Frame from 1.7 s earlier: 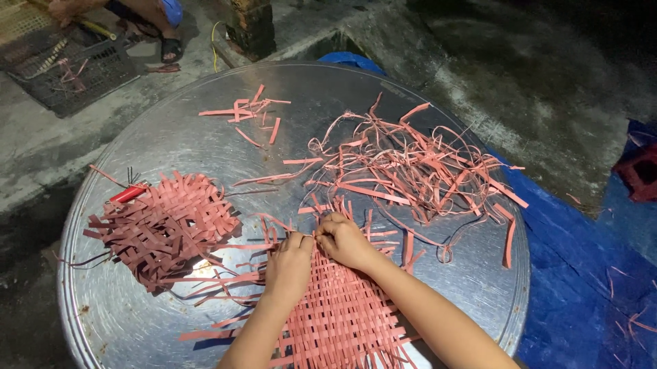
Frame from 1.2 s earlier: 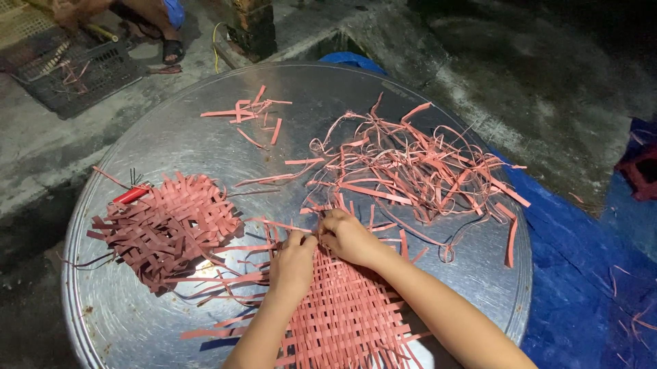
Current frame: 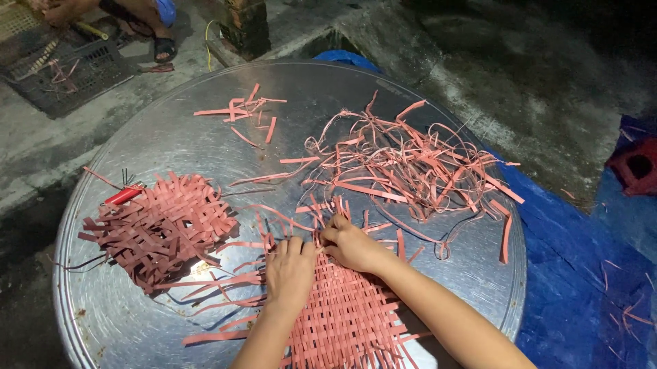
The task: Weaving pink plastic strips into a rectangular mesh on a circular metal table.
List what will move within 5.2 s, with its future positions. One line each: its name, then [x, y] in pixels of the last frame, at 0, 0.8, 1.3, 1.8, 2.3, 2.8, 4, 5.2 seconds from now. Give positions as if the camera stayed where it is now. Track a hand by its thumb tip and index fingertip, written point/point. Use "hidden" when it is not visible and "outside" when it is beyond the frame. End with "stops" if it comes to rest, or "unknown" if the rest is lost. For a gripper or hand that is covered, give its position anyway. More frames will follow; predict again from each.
left hand: [312, 253]/[306, 253] [304, 246]/[307, 232] [308, 234]/[308, 238] [308, 240]/[314, 243] [310, 238]/[311, 241] [308, 239]/[310, 241] [293, 243]/[296, 235] [292, 248]/[287, 234]
right hand: [328, 247]/[322, 243] [325, 252]/[325, 245] [326, 251]/[325, 236] [328, 252]/[320, 235] [329, 249]/[327, 234] [361, 223]/[362, 218] [308, 240]/[308, 236] [305, 238]/[308, 237]

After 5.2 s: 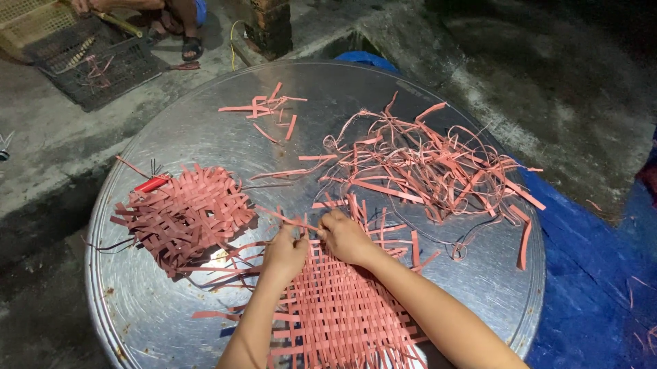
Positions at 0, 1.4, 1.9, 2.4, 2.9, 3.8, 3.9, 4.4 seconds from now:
left hand: [308, 240]/[303, 227] [288, 243]/[296, 247] [304, 242]/[300, 241] [302, 248]/[304, 249] [304, 230]/[299, 229] [307, 237]/[297, 230] [306, 237]/[293, 227] [307, 245]/[276, 214]

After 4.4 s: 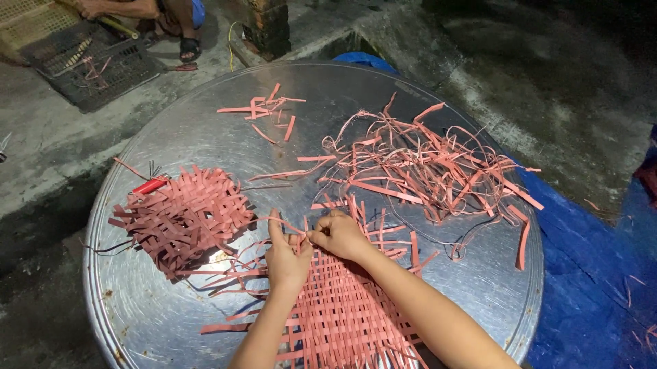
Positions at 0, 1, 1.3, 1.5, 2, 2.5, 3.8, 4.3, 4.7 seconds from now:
left hand: [307, 246]/[275, 215] [303, 248]/[304, 244] [301, 249]/[302, 243] [304, 248]/[301, 241] [290, 242]/[291, 241] [296, 246]/[289, 246] [291, 255]/[295, 251] [286, 233]/[285, 233] [290, 242]/[289, 235]
right hand: [311, 236]/[319, 237] [313, 241]/[319, 240] [309, 235]/[311, 231] [304, 240]/[306, 239] [302, 241]/[306, 240] [302, 244]/[306, 241] [300, 241]/[307, 241] [300, 242]/[306, 242] [303, 245]/[306, 236]

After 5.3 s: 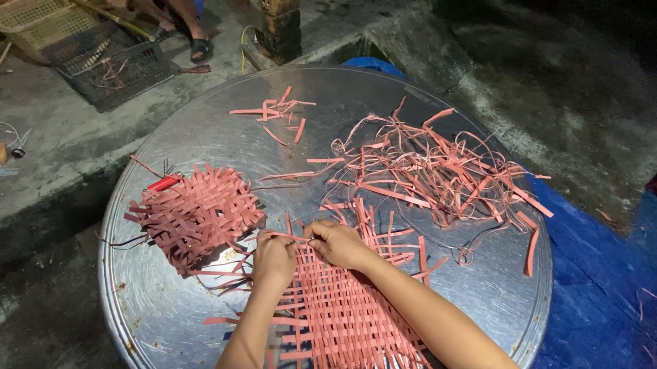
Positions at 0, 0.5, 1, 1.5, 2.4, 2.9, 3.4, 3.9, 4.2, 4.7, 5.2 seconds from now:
left hand: [293, 246]/[291, 243] [298, 248]/[296, 246] [295, 250]/[299, 235] [301, 277]/[310, 268] [301, 247]/[297, 245] [296, 240]/[295, 246] [297, 241]/[296, 245] [294, 244]/[292, 244] [292, 250]/[294, 244] [284, 266]/[291, 240] [295, 261]/[296, 247]

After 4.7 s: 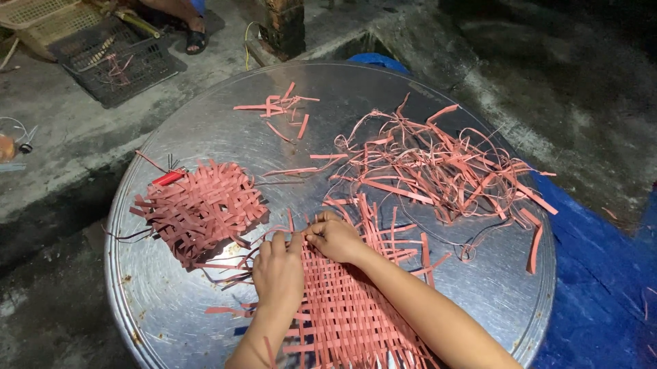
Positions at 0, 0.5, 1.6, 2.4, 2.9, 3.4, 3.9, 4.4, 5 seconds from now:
large pink woven mesh with loose strip ends: [345, 303] [345, 303] [352, 297] stops
left hand: [288, 260]/[295, 234] [298, 255]/[300, 242] [328, 257]/[323, 233] [323, 259]/[321, 234] [320, 259]/[321, 234] [321, 257]/[321, 233] stops
right hand: [309, 236]/[303, 237] [311, 238]/[306, 237] [347, 249]/[346, 224] [387, 191]/[386, 197] [354, 183]/[363, 192] [387, 186]/[381, 194] [391, 206]/[391, 212] [398, 212]/[399, 218] [395, 223]/[403, 223]

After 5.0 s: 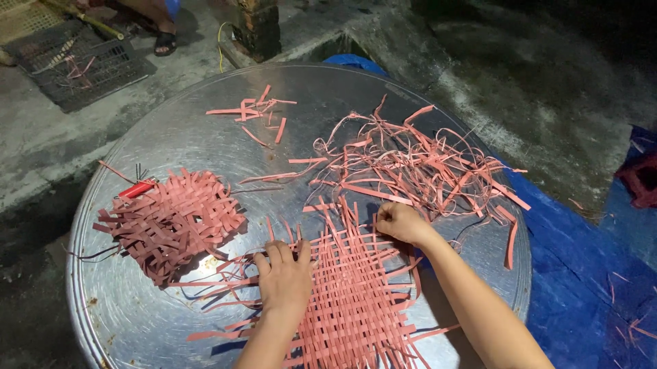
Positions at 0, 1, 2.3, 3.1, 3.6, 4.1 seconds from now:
left hand: [308, 264]/[301, 242] [309, 266]/[303, 242] [300, 270]/[307, 249] [293, 288]/[310, 268] unknown
right hand: [377, 226]/[384, 226] [342, 224]/[345, 220] [328, 257]/[332, 242] [329, 253]/[335, 241] [407, 274]/[404, 269] [409, 346]/[400, 332]

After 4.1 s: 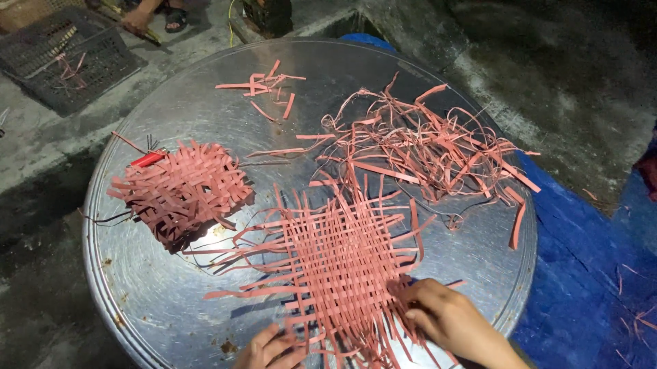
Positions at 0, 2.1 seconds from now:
large pink woven mesh with loose strip ends: [343, 269] [336, 242]
left hand: [256, 331]/[280, 326] [237, 325]/[267, 313]
right hand: [407, 311]/[399, 299] [424, 235]/[430, 234]

